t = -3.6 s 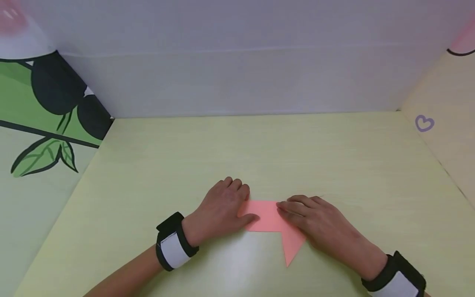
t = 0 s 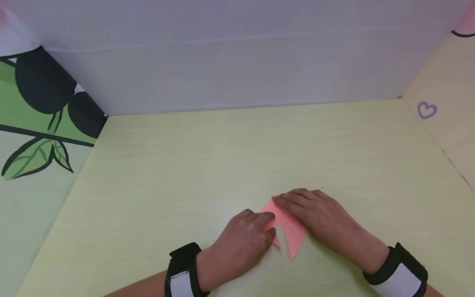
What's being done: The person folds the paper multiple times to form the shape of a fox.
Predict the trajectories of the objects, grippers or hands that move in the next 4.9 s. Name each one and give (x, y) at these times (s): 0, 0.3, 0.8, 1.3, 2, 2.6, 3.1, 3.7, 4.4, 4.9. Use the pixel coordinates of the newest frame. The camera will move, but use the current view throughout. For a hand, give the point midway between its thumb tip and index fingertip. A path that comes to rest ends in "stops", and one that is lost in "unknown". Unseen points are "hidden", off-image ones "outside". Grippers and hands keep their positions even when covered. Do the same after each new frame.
left hand: (257, 236) (259, 238) (259, 235) (259, 233) (257, 222) (255, 210) (259, 210) (253, 214) (244, 222) (244, 225)

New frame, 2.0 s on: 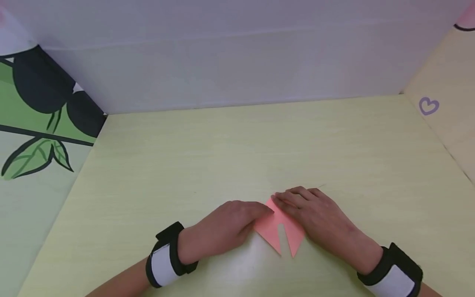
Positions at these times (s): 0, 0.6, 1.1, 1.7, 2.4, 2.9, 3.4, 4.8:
left hand: (256, 221) (254, 209) (258, 209) (253, 212) (244, 220) (243, 224) (241, 230) (239, 236)

